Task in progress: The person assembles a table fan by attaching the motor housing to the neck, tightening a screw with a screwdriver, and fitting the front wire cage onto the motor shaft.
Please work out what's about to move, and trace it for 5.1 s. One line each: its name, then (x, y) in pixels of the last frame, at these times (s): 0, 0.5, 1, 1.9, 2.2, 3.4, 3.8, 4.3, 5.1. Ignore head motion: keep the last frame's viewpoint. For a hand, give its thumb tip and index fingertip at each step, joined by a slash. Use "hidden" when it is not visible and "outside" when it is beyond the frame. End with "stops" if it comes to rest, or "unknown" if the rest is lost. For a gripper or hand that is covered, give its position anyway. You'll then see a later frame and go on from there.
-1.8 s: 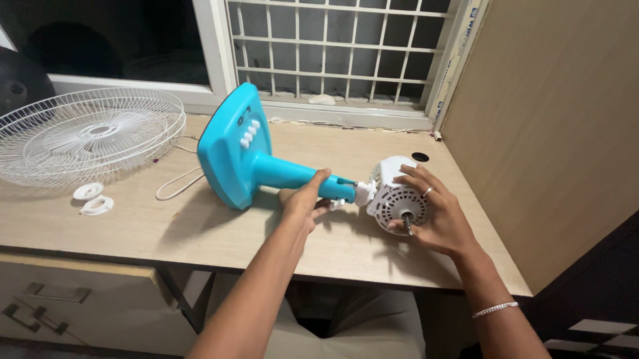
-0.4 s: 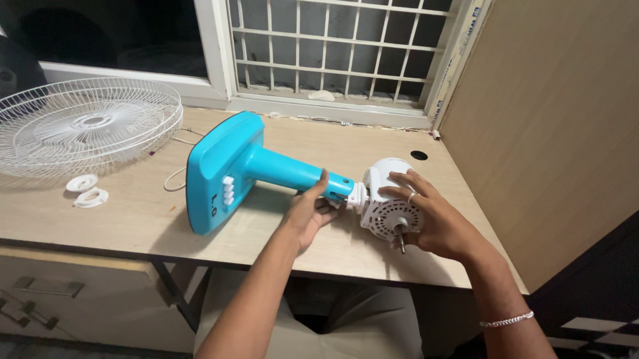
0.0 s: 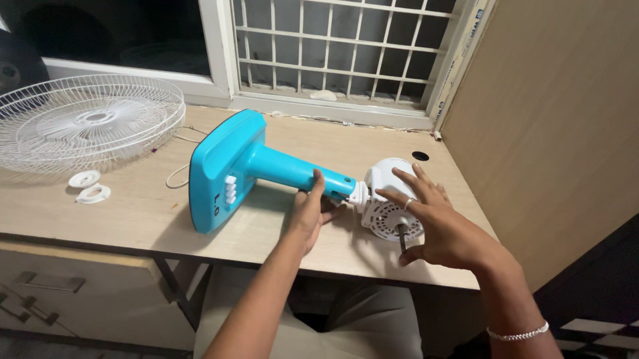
left hand: (318, 172)/(333, 185) (328, 205)/(323, 192) (326, 203)/(333, 194) (313, 203)/(306, 185) (327, 193)/(343, 209) (316, 193)/(346, 199) (314, 192)/(344, 197) (312, 193)/(341, 197) (309, 194)/(342, 197)
right hand: (402, 267)/(372, 188) (371, 183)/(366, 172) (339, 205)/(335, 175) (420, 164)/(403, 146) (431, 220)/(426, 199) (361, 155)/(361, 142) (355, 159)/(358, 133) (353, 147)/(351, 126) (374, 151)/(367, 131)

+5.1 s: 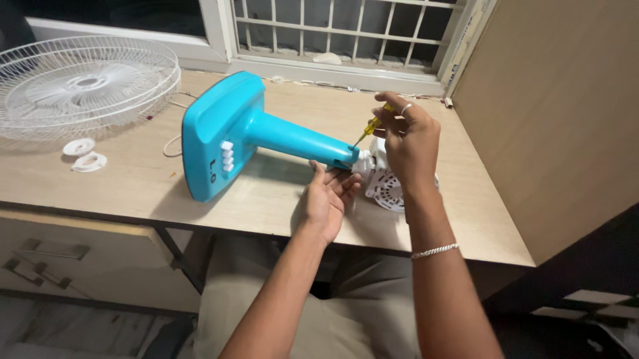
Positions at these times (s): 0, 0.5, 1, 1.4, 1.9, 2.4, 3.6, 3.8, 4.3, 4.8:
turquoise table fan body with white motor: (297, 141) (296, 139) (295, 143) (295, 141) (295, 141) (299, 143) (313, 150) (313, 152) (310, 149) (307, 148)
left hand: (313, 161)/(348, 165) (319, 158)/(348, 163) (330, 155)/(344, 167) (332, 156)/(347, 167) (333, 157)/(349, 167) (345, 145)/(349, 163) (359, 152)/(363, 162) (359, 152)/(364, 162) (356, 154)/(364, 164) (353, 152)/(363, 163)
right hand: (384, 114)/(377, 92) (373, 110)/(371, 95) (362, 111)/(363, 98) (359, 111)/(360, 98) (367, 103)/(361, 88) (371, 124)/(365, 99) (367, 110)/(373, 81) (382, 105)/(382, 84) (382, 112)/(376, 94) (376, 105)/(375, 88)

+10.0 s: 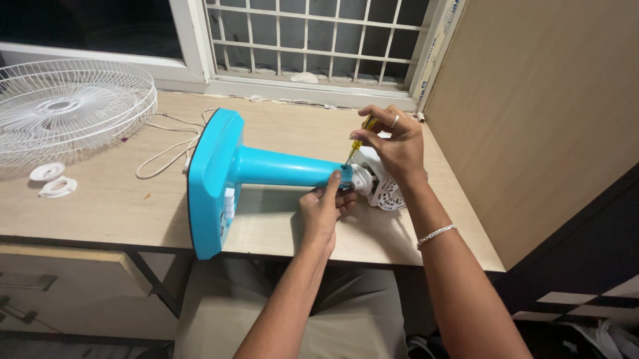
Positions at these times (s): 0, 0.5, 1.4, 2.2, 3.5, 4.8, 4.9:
right hand: (355, 134)/(358, 112) (354, 134)/(357, 116) (360, 128)/(361, 112) (360, 125)/(359, 106) (357, 129)/(359, 108) (361, 124)/(359, 107) (364, 124)/(360, 108)

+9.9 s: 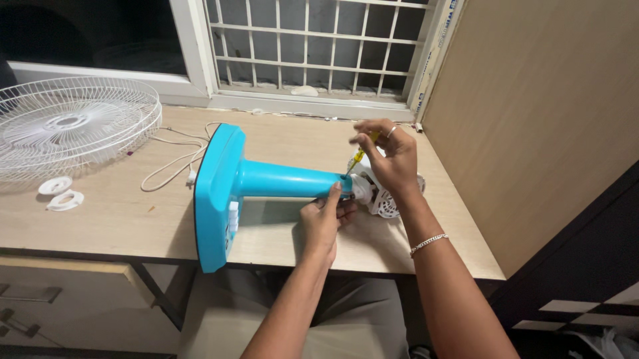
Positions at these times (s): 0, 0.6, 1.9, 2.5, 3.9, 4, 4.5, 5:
yellow screwdriver: (360, 153) (357, 149) (354, 148) (356, 149) (432, 142) (431, 166) (423, 198) (431, 211)
left hand: (337, 186)/(346, 194) (338, 186)/(346, 195) (339, 186)/(348, 194) (338, 185)/(347, 194) (329, 188)/(333, 203) (316, 186)/(318, 201) (307, 186)/(300, 191) (341, 212)/(329, 193)
right hand: (359, 137)/(359, 124) (357, 141)/(355, 114) (348, 143)/(348, 117) (351, 145)/(357, 125) (423, 143)/(433, 134) (426, 169)/(435, 159) (422, 201)/(426, 192) (409, 173)/(426, 161)

